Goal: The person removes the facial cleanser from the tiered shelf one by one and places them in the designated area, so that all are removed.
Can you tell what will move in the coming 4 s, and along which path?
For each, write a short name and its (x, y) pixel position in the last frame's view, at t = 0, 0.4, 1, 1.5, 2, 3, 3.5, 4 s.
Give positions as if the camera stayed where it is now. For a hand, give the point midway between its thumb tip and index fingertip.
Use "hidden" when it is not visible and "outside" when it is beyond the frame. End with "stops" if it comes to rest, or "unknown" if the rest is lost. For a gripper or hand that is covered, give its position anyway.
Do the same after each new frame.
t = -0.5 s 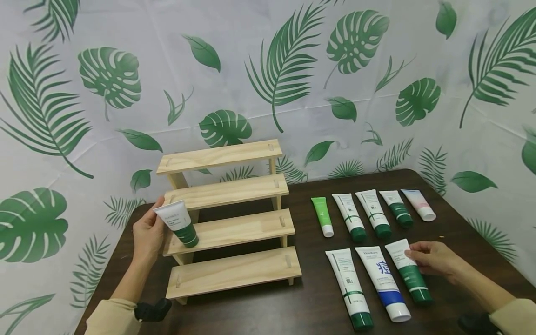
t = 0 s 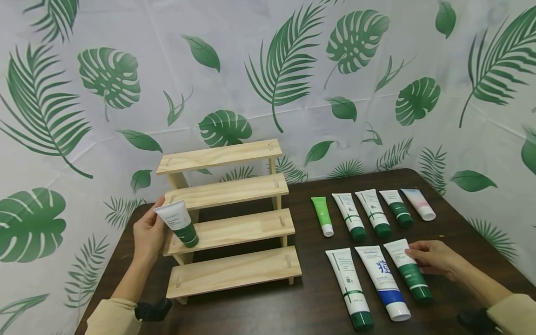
right hand: (408, 249) (409, 250) (403, 222) (352, 193) (296, 190) (236, 203) (219, 206) (198, 210)

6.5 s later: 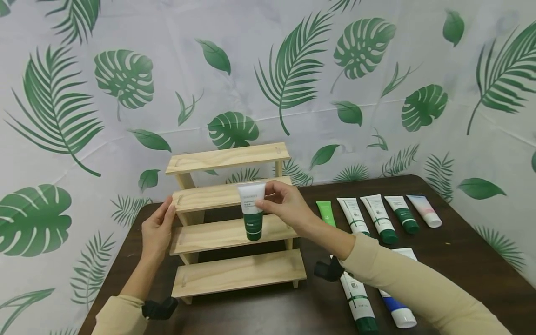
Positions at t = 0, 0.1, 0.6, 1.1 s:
short white and dark green cleanser tube: (252, 211) (266, 210) (323, 203) (380, 208)
right hand: (260, 199) (274, 198) (331, 193) (390, 198)

